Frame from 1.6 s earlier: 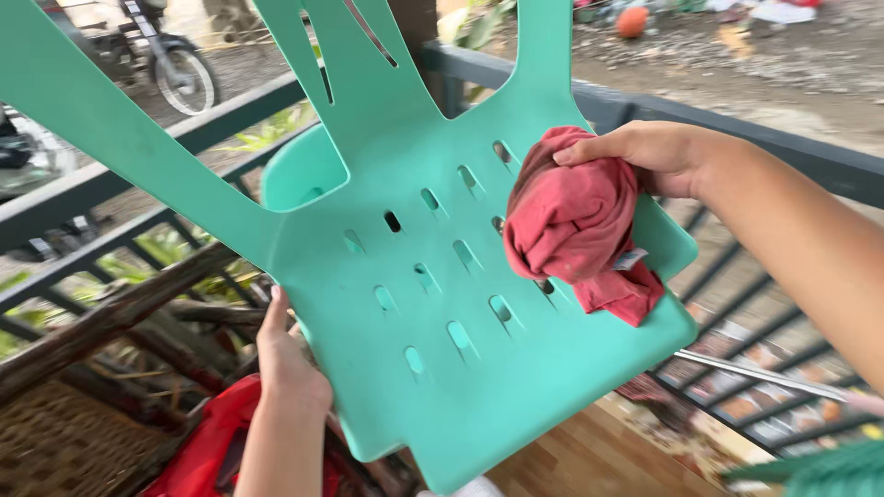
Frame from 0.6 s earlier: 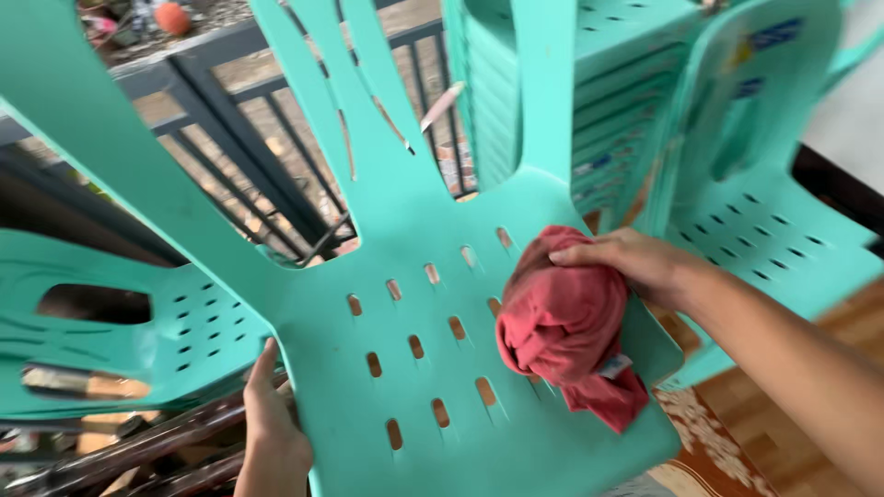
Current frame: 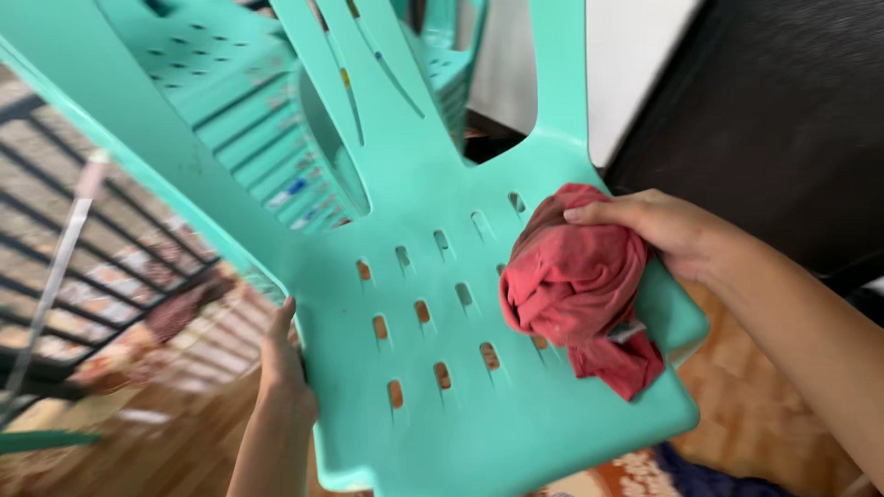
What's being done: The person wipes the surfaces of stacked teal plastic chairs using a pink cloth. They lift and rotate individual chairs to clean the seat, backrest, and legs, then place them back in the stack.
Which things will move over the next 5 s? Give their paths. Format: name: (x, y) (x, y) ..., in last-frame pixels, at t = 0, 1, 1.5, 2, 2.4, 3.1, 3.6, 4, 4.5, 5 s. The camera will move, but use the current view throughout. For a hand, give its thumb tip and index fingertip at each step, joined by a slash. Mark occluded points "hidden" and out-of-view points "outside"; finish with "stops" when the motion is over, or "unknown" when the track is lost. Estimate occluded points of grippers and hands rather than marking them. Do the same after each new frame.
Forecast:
teal plastic chair: (435, 262) (476, 113) (468, 108) (484, 60) (549, 22) (507, 91) (506, 95) (503, 106) (492, 107) (505, 68)
pink cloth: (573, 283) (578, 73) (513, 81) (525, 87) outside (488, 38) (542, 26) (479, 36) (630, 59) (615, 31)
left hand: (286, 300)/(332, 308) (444, 183)/(464, 197) (449, 188)/(475, 209) (492, 64)/(500, 79) outside (430, 48)/(434, 74) (431, 55)/(436, 76) (426, 62)/(433, 79) (426, 69)/(427, 81) (458, 48)/(450, 47)
right hand: (575, 211)/(563, 221) (562, 28)/(570, 21) (505, 47)/(504, 44) (506, 51)/(504, 55) outside (473, 36)/(445, 30) (537, 25)/(510, 20) (463, 36)/(448, 39) (631, 63)/(617, 44) (598, 42)/(618, 7)

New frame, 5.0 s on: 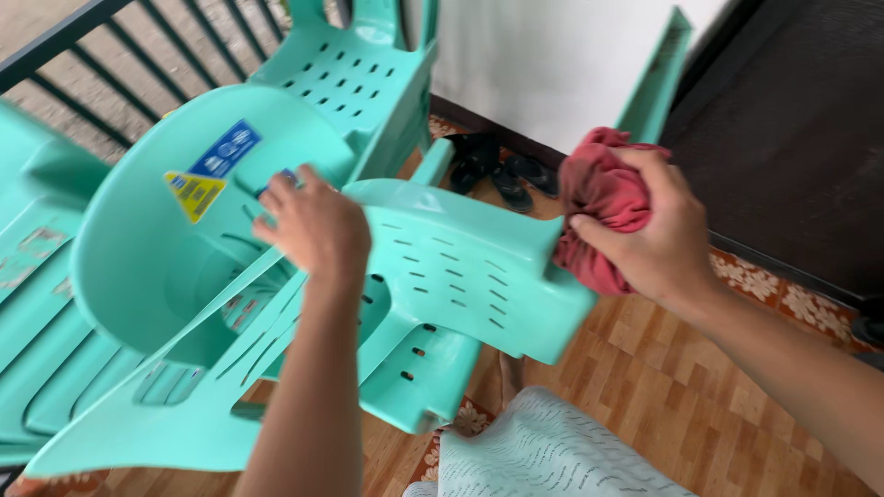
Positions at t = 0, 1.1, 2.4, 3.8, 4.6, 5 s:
teal plastic chair: (421, 262) (497, 237) (504, 238) (500, 222) (498, 222) (489, 229)
pink cloth: (605, 204) (665, 186) outside (833, 147) (703, 109) (752, 63)
left hand: (346, 191)/(335, 182) (592, 169)/(581, 198) (601, 162)/(590, 199) (602, 157)/(594, 197) (610, 158)/(596, 195) (598, 172)/(586, 209)
right hand: (575, 221)/(611, 156) (648, 183)/(692, 133) outside (828, 134)/(848, 108) (694, 88)/(706, 63) (741, 37)/(765, 14)

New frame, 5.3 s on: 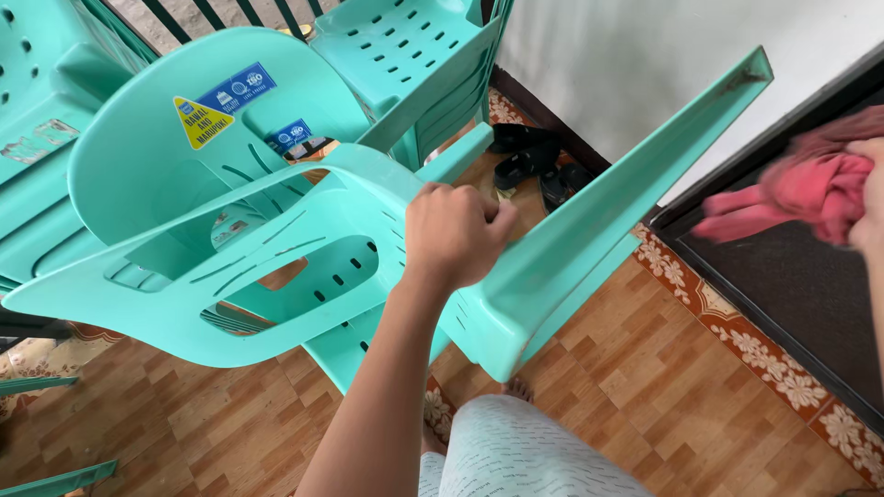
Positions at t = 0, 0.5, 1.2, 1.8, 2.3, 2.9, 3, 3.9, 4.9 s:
teal plastic chair: (387, 242) (369, 247) (372, 329) (385, 340) (378, 314) (364, 290) (362, 269) (320, 296) (356, 297)
pink cloth: (815, 186) (560, 344) (431, 302) (398, 238) (451, 321) (440, 328) (455, 342) (806, 313) (703, 155)
left hand: (506, 205)/(488, 241) (514, 221)/(477, 247) (395, 177)/(354, 187) (374, 179)/(374, 164) (333, 144)/(343, 136) (302, 135)/(316, 128) (295, 115)/(304, 109) (476, 272)/(438, 297) (525, 259)/(494, 283)
right hand: (830, 146)/(846, 137) (578, 299)/(566, 286) (395, 316)/(439, 223) (357, 234)/(405, 183) (410, 333)/(438, 257) (431, 390)/(457, 288) (453, 435)/(464, 356) (767, 291)/outside (679, 135)/(694, 114)

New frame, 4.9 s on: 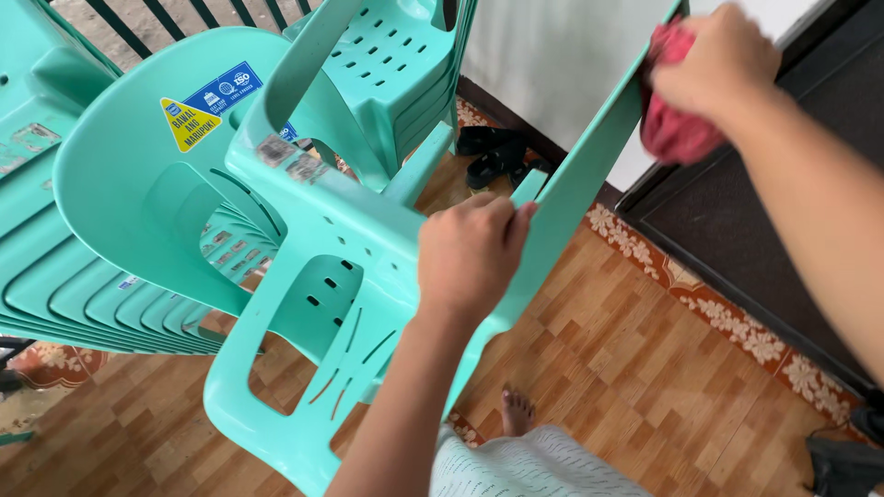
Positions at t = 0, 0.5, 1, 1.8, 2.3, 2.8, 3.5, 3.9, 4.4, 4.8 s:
teal plastic chair: (373, 262) (392, 254) (390, 240) (395, 240) (404, 209) (409, 215) (393, 210) (402, 212) (395, 234) (421, 296)
pink cloth: (677, 97) (611, 172) (564, 224) (554, 231) (613, 119) (634, 100) (585, 184) (655, 70) (622, 264) (569, 286)
left hand: (534, 201)/(506, 231) (528, 182)/(500, 218) (528, 175)/(498, 214) (527, 160)/(506, 200) (538, 120)/(513, 161) (547, 129)/(523, 170) (538, 124)/(513, 168) (543, 125)/(516, 168) (555, 207)/(527, 200) (451, 147)/(413, 142)
right hand: (653, 81)/(663, 60) (591, 158)/(591, 131) (543, 247)/(536, 231) (530, 290)/(527, 254) (584, 109)/(589, 80) (597, 86)/(606, 61) (550, 160)/(561, 141) (634, 39)/(653, 22) (640, 191)/(604, 193) (554, 191)/(500, 247)

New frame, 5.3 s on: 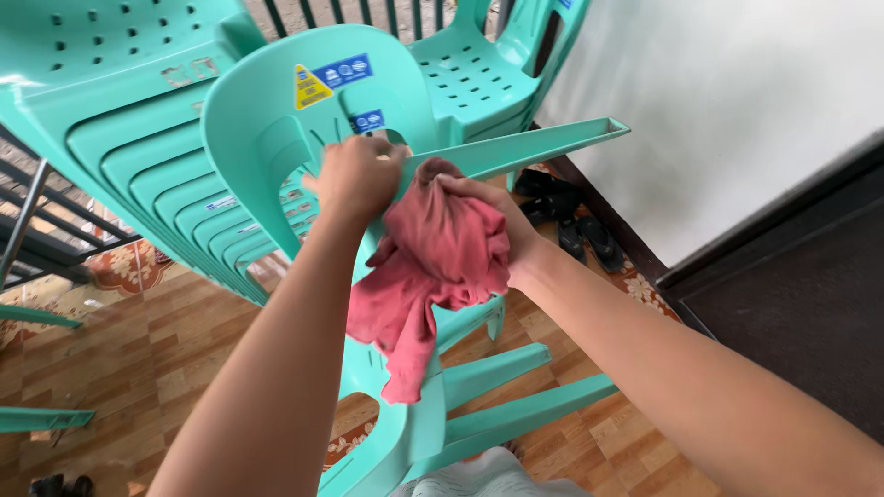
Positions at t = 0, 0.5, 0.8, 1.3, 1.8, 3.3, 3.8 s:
teal plastic chair: (421, 352) (341, 323) (327, 319) (317, 272) (300, 265) (310, 282) (336, 270)
pink cloth: (428, 262) (367, 184) (342, 223) (357, 381) (368, 386) (368, 304) (492, 231)
left hand: (400, 153)/(387, 156) (329, 221)/(366, 214) (308, 157)/(356, 192) (325, 159)/(294, 141) (305, 150)/(279, 105) (340, 257)/(339, 253) (360, 248)/(349, 231)
right hand: (449, 178)/(422, 188) (356, 121)/(345, 120) (332, 177)/(351, 133) (335, 378)/(341, 348) (356, 372)/(368, 325) (369, 275)/(398, 254) (482, 201)/(521, 173)

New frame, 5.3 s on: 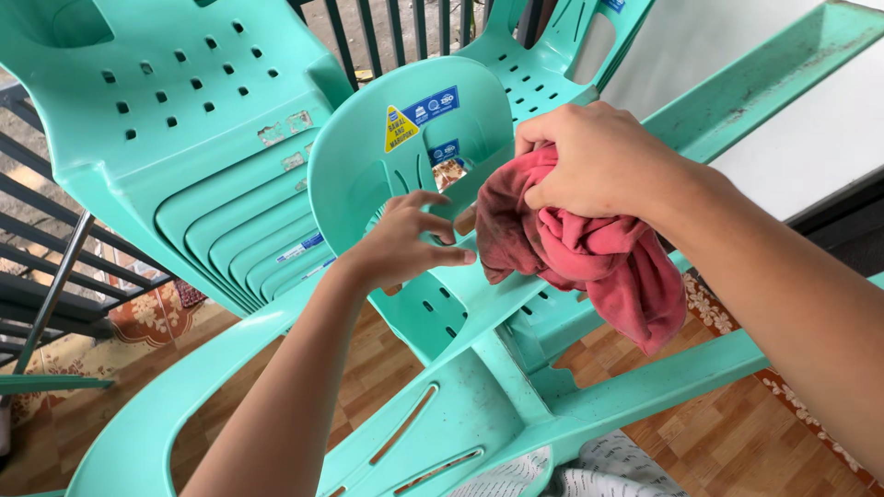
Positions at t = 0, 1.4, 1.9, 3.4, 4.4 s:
teal plastic chair: (477, 324) (513, 332) (521, 330) (549, 296) (522, 292)
pink cloth: (573, 242) (694, 254) (791, 193) outside (639, 286)
left hand: (460, 262)/(440, 243) (391, 299)/(395, 258) (407, 294)/(399, 268) (441, 249)/(446, 216) (473, 240)/(453, 192)
right hand: (533, 203)/(537, 169) (582, 294)/(575, 288) (649, 235)/(656, 223) (852, 168)/(858, 171) (539, 335)/(539, 326)

